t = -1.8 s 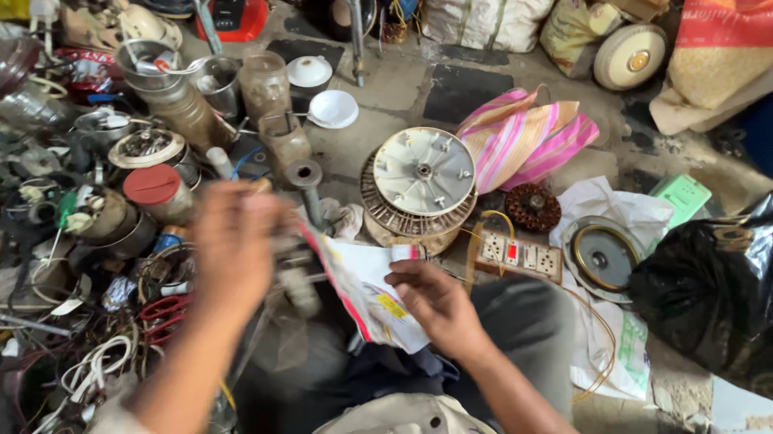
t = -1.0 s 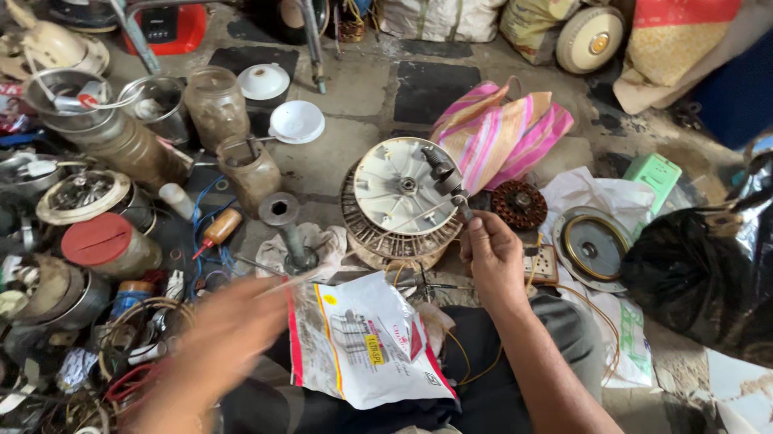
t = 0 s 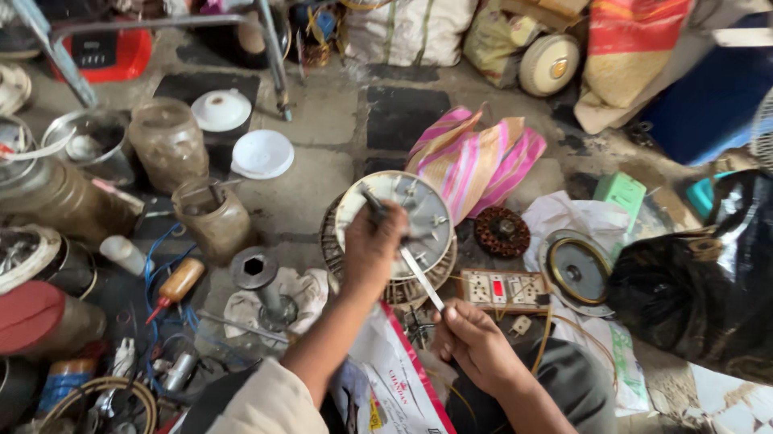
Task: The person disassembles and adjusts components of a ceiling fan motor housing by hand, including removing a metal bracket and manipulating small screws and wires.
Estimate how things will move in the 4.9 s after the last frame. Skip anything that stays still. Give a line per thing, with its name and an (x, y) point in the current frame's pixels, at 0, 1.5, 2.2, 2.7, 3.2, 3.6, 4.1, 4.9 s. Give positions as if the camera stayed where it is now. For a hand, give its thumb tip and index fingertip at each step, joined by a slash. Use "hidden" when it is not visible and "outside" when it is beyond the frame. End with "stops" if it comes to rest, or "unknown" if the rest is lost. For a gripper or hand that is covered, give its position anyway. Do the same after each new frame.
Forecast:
T-handled threaded puller screw: (376, 207) (407, 216) (389, 227) (384, 220) (362, 157) (374, 154) (331, 190) (382, 230)
hex nut with lever handle: hidden (403, 220) (407, 229) (409, 235) hidden hidden hidden (398, 231)
dark cylindrical puller sleeve: hidden (396, 229) (394, 231) (393, 232) (362, 214) (340, 202) (316, 188) (388, 234)
left hand: (397, 211)/(399, 214) (382, 203)/(376, 184) (394, 206)/(395, 226) (370, 205)/(384, 216) (354, 150)/(369, 160) (371, 145)/(353, 147) (299, 183)/(314, 187) (368, 208)/(383, 225)
right hand: (451, 310)/(441, 321) (432, 219)/(420, 226) (404, 248)/(404, 231) (417, 222)/(415, 227) (345, 350)/(355, 318) (306, 426)/(327, 401) (436, 356)/(431, 344) (400, 237)/(404, 223)

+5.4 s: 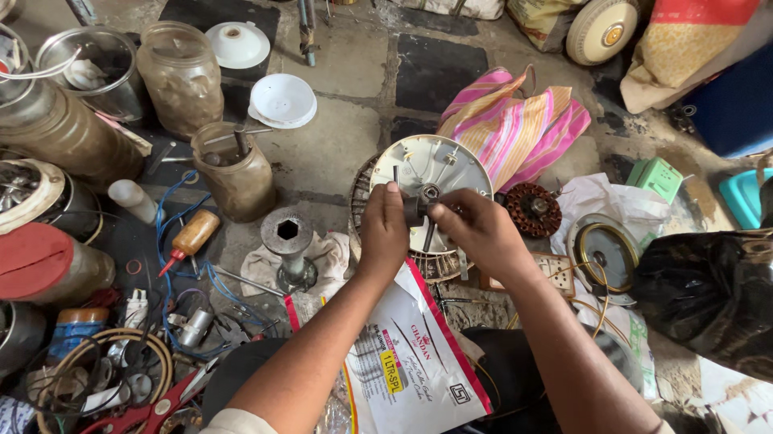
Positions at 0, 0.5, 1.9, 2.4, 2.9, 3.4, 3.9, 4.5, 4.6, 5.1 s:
T-handled threaded puller screw: (402, 209) (407, 213) (407, 206) (408, 207) (411, 210) (413, 212) (417, 213) (414, 210) (414, 211) (389, 193)
hex nut with lever handle: (431, 213) (438, 218) (440, 214) (442, 214) (445, 218) (446, 219) (451, 221) (456, 220) (456, 219) (481, 236)
dark cylindrical puller sleeve: (412, 212) (412, 217) (413, 212) (411, 211) (411, 211) (412, 213) (410, 213) (405, 209) (403, 209) (482, 215)
left hand: (393, 188)/(404, 204) (399, 188)/(401, 207) (400, 186)/(404, 201) (401, 185)/(402, 199) (400, 184)/(402, 198) (399, 185)/(403, 198) (399, 186)/(402, 201) (391, 182)/(397, 198) (388, 183)/(397, 201) (364, 168)/(376, 189)
right hand: (433, 216)/(437, 199) (453, 220)/(453, 206) (454, 219)/(450, 211) (441, 218)/(437, 208) (452, 216)/(440, 226) (457, 207)/(446, 216) (458, 224)/(449, 208) (469, 207)/(450, 221) (461, 212)/(446, 214) (489, 212)/(470, 205)

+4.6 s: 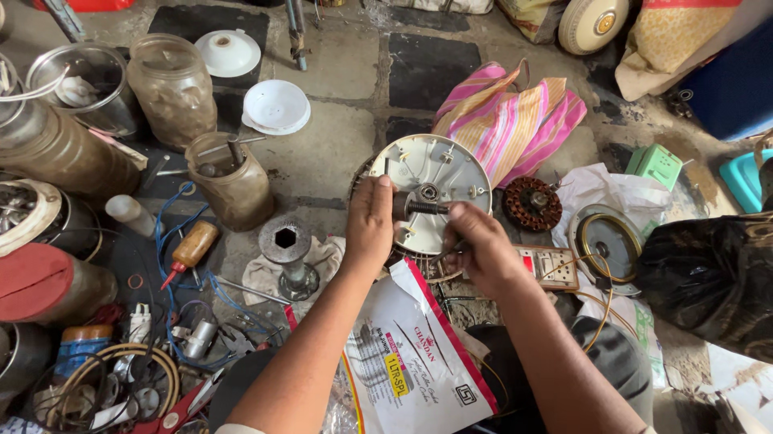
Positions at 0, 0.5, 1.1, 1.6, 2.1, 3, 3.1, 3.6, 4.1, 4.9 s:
T-handled threaded puller screw: (413, 206) (387, 189) (365, 179) (368, 179) (365, 179) (374, 186) (380, 193) (402, 207) (412, 208) (414, 194)
hex nut with lever handle: (457, 212) (483, 228) hidden hidden hidden hidden hidden hidden hidden hidden
dark cylindrical puller sleeve: (400, 206) (481, 207) (425, 180) (420, 178) (419, 176) (422, 191) stops
left hand: (385, 180)/(395, 198) (359, 166)/(373, 187) (331, 159)/(348, 176) (334, 156)/(350, 176) (332, 157)/(346, 176) (350, 160)/(356, 177) (358, 164)/(364, 183) (391, 186)/(391, 195) (407, 208)/(404, 193) (399, 190)/(402, 179)
right hand: (461, 205)/(446, 208) (490, 204)/(470, 197) (426, 202)/(433, 174) (427, 206)/(431, 176) (428, 207)/(432, 168) (475, 238)/(479, 251) (482, 230)/(483, 234) (423, 216)/(419, 206) (440, 220)/(435, 214) (453, 206)/(450, 197)

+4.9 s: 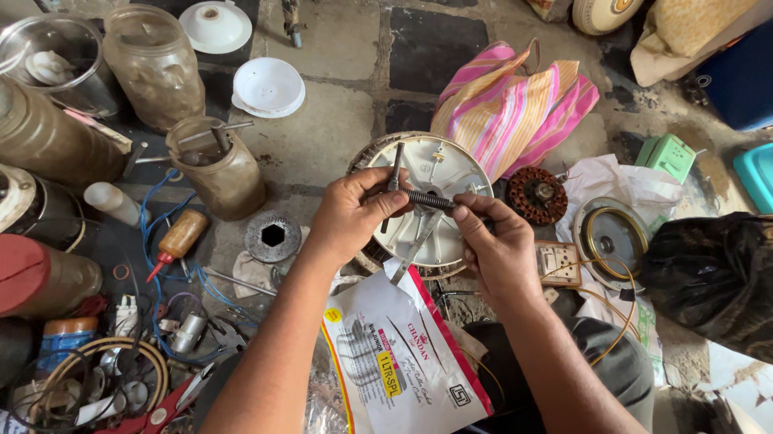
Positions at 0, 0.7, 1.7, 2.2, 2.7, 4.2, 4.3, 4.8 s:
hex nut with lever handle: hidden hidden (479, 230) (471, 187) (458, 196) stops
right hand: (461, 213)/(458, 202) (465, 197)/(463, 188) (491, 216)/(473, 204) (472, 202)/(475, 172) (459, 211)/(465, 180) (459, 214)/(463, 183) (461, 216)/(464, 184) (469, 192)/(465, 212)

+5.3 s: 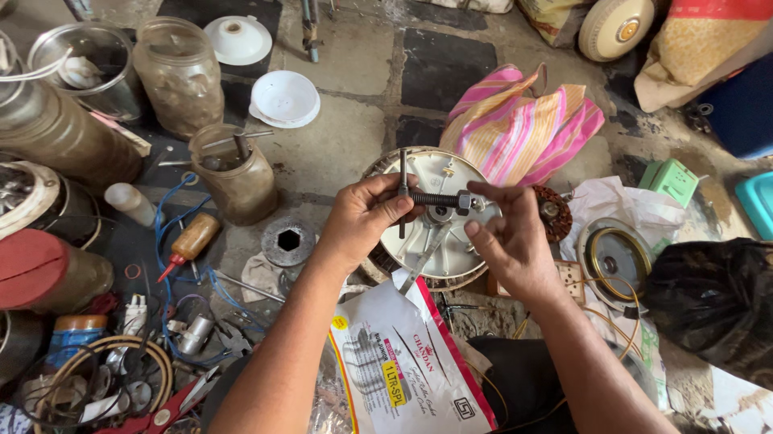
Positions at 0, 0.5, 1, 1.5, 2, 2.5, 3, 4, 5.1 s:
hex nut with lever handle: (464, 201) (459, 207) (459, 210) (460, 214) (463, 206) (458, 210) (442, 211) stops
right hand: (468, 226)/(486, 199) (516, 233)/(503, 235) (490, 244)/(500, 230) (472, 241)/(489, 221) (483, 214)/(476, 182) (449, 220)/(449, 201) (446, 237)/(474, 180) (453, 232)/(458, 184) (493, 256)/(498, 242)

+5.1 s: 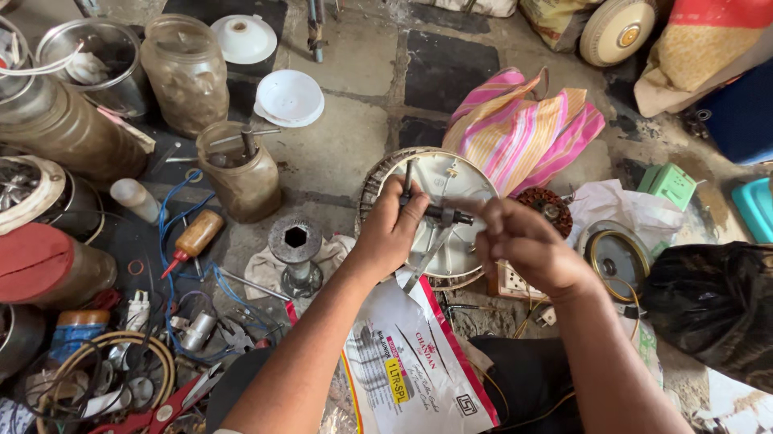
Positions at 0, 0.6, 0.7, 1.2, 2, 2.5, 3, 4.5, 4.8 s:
T-handled threaded puller screw: (432, 211) (432, 212) (431, 212) (435, 210) (437, 215) (433, 218) (482, 180) (444, 190) (437, 195)
hex nut with lever handle: (447, 216) (441, 213) (440, 214) (441, 211) (440, 213) (434, 216) (489, 190) (455, 191) (446, 193)
left hand: (424, 197)/(416, 198) (419, 198)/(416, 198) (423, 194)/(417, 194) (424, 197)/(418, 199) (425, 201)/(419, 201) (426, 202)/(419, 199) (491, 198)/(486, 156) (439, 225)/(425, 202) (438, 223)/(425, 207)
right hand: (498, 256)/(503, 243) (497, 256)/(499, 246) (489, 257)/(489, 246) (500, 253)/(506, 248) (502, 252)/(507, 241) (515, 242)/(504, 223) (473, 215)/(479, 159) (444, 203)/(448, 177) (440, 209)/(439, 177)

